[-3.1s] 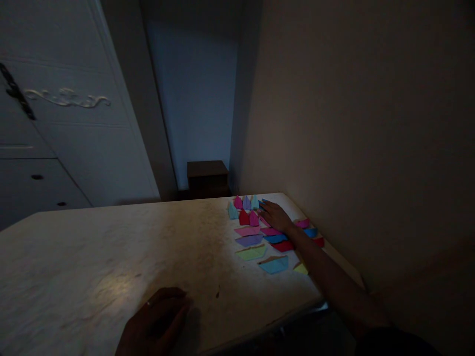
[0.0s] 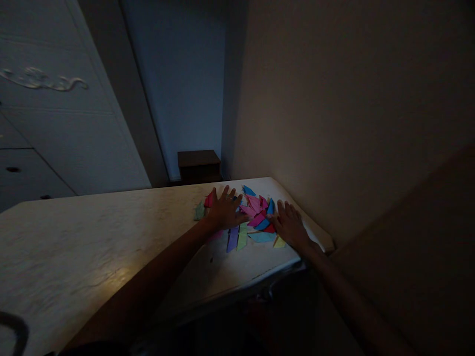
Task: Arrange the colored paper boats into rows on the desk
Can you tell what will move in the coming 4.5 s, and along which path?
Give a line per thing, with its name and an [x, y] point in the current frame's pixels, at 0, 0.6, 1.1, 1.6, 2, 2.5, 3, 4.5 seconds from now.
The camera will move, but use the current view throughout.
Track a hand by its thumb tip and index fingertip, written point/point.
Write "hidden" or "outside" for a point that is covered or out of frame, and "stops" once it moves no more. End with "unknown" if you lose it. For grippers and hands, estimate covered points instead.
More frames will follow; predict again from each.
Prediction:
pale teal paper boat: [199, 212] [194, 212] [169, 220] [104, 240] [58, 259] [41, 271] [19, 278] [19, 278]
magenta paper boat: [209, 200] [199, 202] [177, 207] [123, 221] [93, 233] [79, 241] [72, 244] [72, 244]
blue paper boat: [249, 191] [246, 188] [230, 191] [189, 195] [175, 196] [196, 199] [217, 202] [217, 202]
pink paper boat: hidden hidden hidden hidden [119, 229] [137, 223] stops
pink paper boat: hidden hidden hidden hidden [176, 204] [202, 202] hidden hidden
magenta paper boat: [247, 209] [230, 210] [218, 211] [173, 219] [159, 225] [151, 230] stops
lavender paper boat: [232, 238] [225, 241] [203, 250] [146, 269] [124, 275] [122, 285] stops
blue paper boat: [262, 223] [247, 218] [230, 221] [186, 227] [168, 229] stops
blue paper boat: [271, 207] hidden hidden hidden hidden hidden hidden [201, 222]
yellow-green paper boat: [243, 235] [242, 239] [231, 247] [217, 257] [207, 259] stops
red paper boat: [265, 224] [255, 219] [236, 223] [184, 231] [154, 235] [143, 247] stops
light blue paper boat: [261, 237] [252, 232] [246, 238] [207, 248] [194, 252] stops
yellow paper boat: [280, 241] [263, 225] [252, 229] [217, 234] [184, 238] [179, 239] stops
left hand: [250, 216]/[242, 195] [242, 213]/[232, 198] [221, 217]/[213, 202] [174, 223]/[168, 207] [145, 228]/[142, 219] [141, 228]/[136, 219] [113, 226]/[123, 206] [154, 231]/[163, 224]
right hand: [269, 215]/[279, 202] [243, 204]/[246, 191] [225, 205]/[226, 195] [182, 208]/[188, 199] [169, 208]/[177, 205] [200, 205]/[211, 210] [185, 216]/[179, 205] [196, 205]/[188, 194]

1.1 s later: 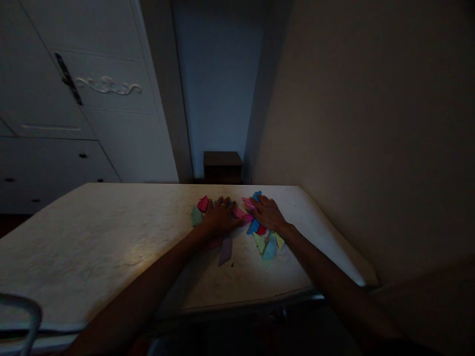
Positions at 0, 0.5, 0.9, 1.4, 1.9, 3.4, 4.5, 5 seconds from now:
pale teal paper boat: [196, 216] [143, 225] [109, 235] [99, 243] [83, 247] stops
magenta paper boat: [203, 204] [158, 210] [136, 216] [126, 221] [121, 223] stops
blue paper boat: hidden hidden hidden hidden [170, 212] hidden [189, 212] [158, 222]
blue paper boat: [257, 196] [217, 194] [205, 193] [224, 199] [244, 205] stops
pink paper boat: hidden hidden [159, 217] [175, 216] stops
pink paper boat: hidden hidden [201, 201] [226, 203] hidden hidden [225, 202] [225, 202]
magenta paper boat: [243, 215] [201, 215] [189, 219] [181, 222] stops
lavender paper boat: [226, 251] [173, 260] [155, 262] [153, 273] stops
blue paper boat: [253, 226] [210, 225] [195, 224] [197, 226] [197, 226] [197, 226] [214, 218] [215, 219]
yellow-green paper boat: [252, 254] [238, 261] [228, 262] stops
red paper boat: [261, 230] [212, 229] [187, 229] [182, 240] stops
light blue paper boat: [270, 248] [230, 250] [218, 252] stops
yellow paper boat: [279, 240] [246, 238] [215, 236] [210, 237] stops
left hand: [244, 221]/[236, 204] [200, 219]/[195, 203] [174, 220]/[172, 210] [171, 218]/[167, 209] [150, 213]/[159, 196] [183, 224]/[191, 219] [184, 211]/[186, 202] [127, 227]/[125, 231]
right hand: [248, 208]/[250, 199] [208, 205]/[213, 197] [196, 204]/[203, 202] [225, 205]/[234, 211] [210, 214]/[205, 202] [222, 205]/[215, 193] [221, 213]/[217, 209] [223, 214]/[219, 211]

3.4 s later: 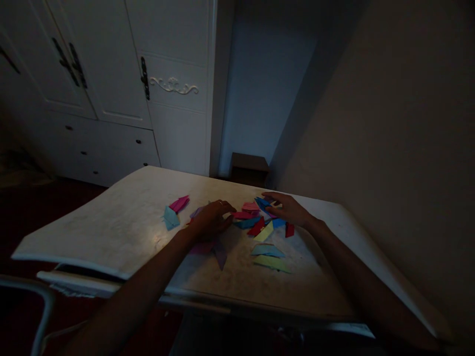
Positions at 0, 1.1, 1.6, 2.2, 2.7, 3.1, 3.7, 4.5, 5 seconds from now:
blue paper boat: hidden [237, 207] [210, 210] [179, 214] stops
red paper boat: [196, 232] [196, 232] [196, 232] [194, 232] [192, 232] hidden hidden [178, 243] [180, 242]
light pink paper boat: [200, 248] [200, 248] [200, 248] [200, 248] [200, 248] [200, 248] [200, 248] [191, 259] [198, 229]
blue paper boat: [248, 223] [262, 217] [262, 219] hidden hidden hidden [261, 223] stops
left hand: [232, 217]/[238, 214] [234, 205]/[234, 197] [188, 209]/[184, 212] [216, 242]/[215, 224] [201, 242]/[198, 219] [196, 240]/[195, 237] [188, 240]/[189, 247] [170, 234]/[173, 235] [176, 235]/[179, 236]
right hand: [267, 207]/[260, 193] [265, 214]/[260, 210] [266, 216]/[261, 212] [263, 224]/[255, 219] [257, 233]/[251, 223] [244, 246]/[237, 237] [211, 257]/[206, 259] [204, 261]/[198, 255] [205, 240]/[199, 232]

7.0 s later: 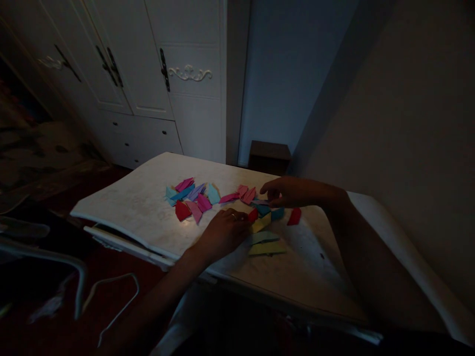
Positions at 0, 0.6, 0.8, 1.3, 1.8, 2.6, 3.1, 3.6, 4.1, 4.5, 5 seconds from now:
pink paper boat: [242, 191] [242, 191] [242, 191] [242, 191] [239, 190] [235, 188] stops
pink paper boat: [249, 196] [249, 196] [249, 196] [249, 196] hidden hidden [218, 200] stops
magenta paper boat: [229, 198] [229, 198] [229, 198] [227, 203] [225, 210] [224, 210] [219, 216] stops
lavender paper boat: [260, 202] [262, 185] hidden hidden hidden hidden [261, 194] stops
blue paper boat: [262, 210] [262, 210] [262, 210] [262, 210] [253, 206] hidden hidden [242, 206] [236, 206] stops
yellow-green paper boat: [267, 248] [267, 248] [267, 248] [267, 248] [267, 248] [267, 248] [267, 248] [261, 250] [242, 235] [237, 224] [241, 226]
red paper boat: [252, 216] [231, 192] [230, 186] [230, 188] [230, 188] [224, 188] stops
light blue paper boat: [263, 237] [263, 237] [263, 237] [263, 237] [263, 237] [263, 237] [263, 237] [263, 237] [246, 226] [251, 204] [258, 177]
left hand: [249, 230]/[253, 227] [225, 200]/[229, 196] [225, 189]/[228, 182] [231, 207]/[235, 203] [211, 205]/[211, 191] [216, 217]/[216, 203] [215, 217]/[215, 198] [216, 216]/[215, 202] stops
right hand: [271, 205]/[259, 198] [262, 190]/[261, 183] [259, 190]/[262, 184] [266, 216]/[256, 199] [252, 224]/[245, 205] [236, 206]/[233, 208] [231, 203]/[217, 200] [270, 253]/[239, 209] [251, 240]/[237, 224] [244, 222]/[239, 219] [251, 182]/[257, 185]

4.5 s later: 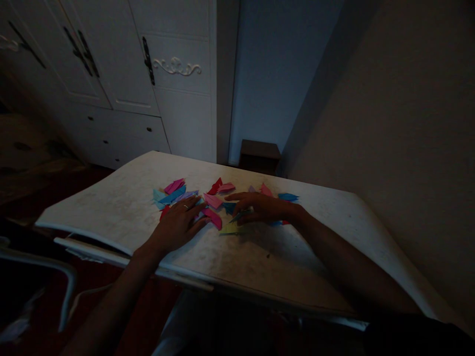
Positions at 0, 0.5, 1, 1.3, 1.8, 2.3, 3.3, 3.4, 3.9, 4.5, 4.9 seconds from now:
magenta paper boat: [174, 186] [174, 186] [174, 186] [174, 186] [174, 186] [174, 186] [177, 178] [167, 176] stops
red paper boat: [167, 213] [167, 213] hidden hidden hidden hidden hidden [154, 219] hidden hidden hidden
magenta paper boat: hidden hidden hidden hidden hidden hidden hidden [172, 210] [177, 218] [170, 221] [166, 224]
light pink paper boat: hidden hidden hidden hidden hidden hidden [146, 219] [135, 232] stops
magenta paper boat: [213, 218] [213, 218] [213, 218] [213, 218] [213, 218] [213, 219] [181, 223] [181, 223] [181, 223] [186, 226] [184, 233]
magenta paper boat: [278, 203] [278, 203] [278, 203] [278, 203] [278, 203] [263, 210] hidden hidden hidden hidden hidden
blue paper boat: [229, 208] [229, 208] [229, 208] [229, 208] [229, 208] [229, 208] [167, 208] [156, 213] [156, 213] [175, 215] [182, 216]
blue paper boat: [268, 216] [268, 216] [268, 216] [268, 216] [268, 216] [263, 221] [231, 233] [222, 211] stops
yellow-green paper boat: [232, 226] [236, 228] [236, 228] [236, 228] [236, 228] [236, 228] [225, 241] hidden hidden hidden hidden
red paper boat: [289, 215] [289, 215] [289, 215] [289, 215] [289, 215] [287, 226] hidden hidden [206, 191] hidden hidden
light blue paper boat: [246, 205] [252, 177] [244, 205] [244, 205] [244, 205] [244, 205] [181, 199] [176, 198] [166, 206] stops
yellow paper boat: hidden hidden [259, 183] [284, 182] [225, 174] stops
left hand: [209, 221]/[208, 204] [209, 220]/[207, 204] [210, 220]/[208, 205] [209, 220]/[208, 205] [209, 220]/[206, 205] [206, 219]/[207, 201] [174, 182]/[173, 176] [168, 182]/[167, 179] [183, 195]/[172, 180] [180, 193]/[177, 176] [175, 186]/[177, 178]
right hand: [239, 224]/[233, 221] [245, 183]/[251, 186] [252, 182]/[253, 180] [279, 186]/[277, 180] [296, 192]/[297, 188] [263, 207]/[268, 200] [194, 191]/[198, 179] [186, 187]/[191, 177] [210, 233]/[209, 200] [192, 217]/[193, 191] [174, 196]/[178, 181]

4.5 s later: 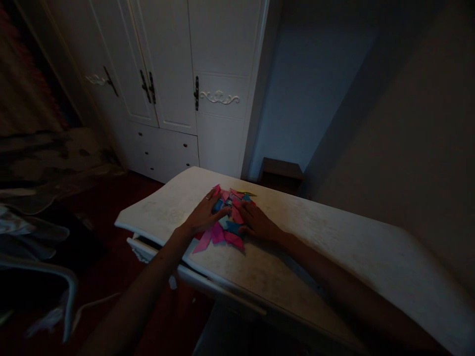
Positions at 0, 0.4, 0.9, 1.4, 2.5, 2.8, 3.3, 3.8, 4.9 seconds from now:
blue paper boat: hidden hidden [212, 199] hidden [221, 202] [221, 202] [221, 202] [221, 202] hidden
left hand: [229, 209]/[223, 192] [223, 201]/[222, 194] [215, 201]/[208, 195] [222, 203]/[206, 193] [202, 197]/[197, 190] [203, 196]/[201, 192] [205, 195]/[205, 193] [218, 207]/[219, 205] [237, 209]/[238, 206]
right hand: [237, 232]/[236, 207] [221, 210]/[222, 196] [236, 206]/[240, 195] [230, 198]/[231, 194] [265, 217]/[256, 209] [257, 211]/[248, 203] [259, 197]/[253, 192] [259, 205]/[255, 199] [270, 192]/[269, 199]

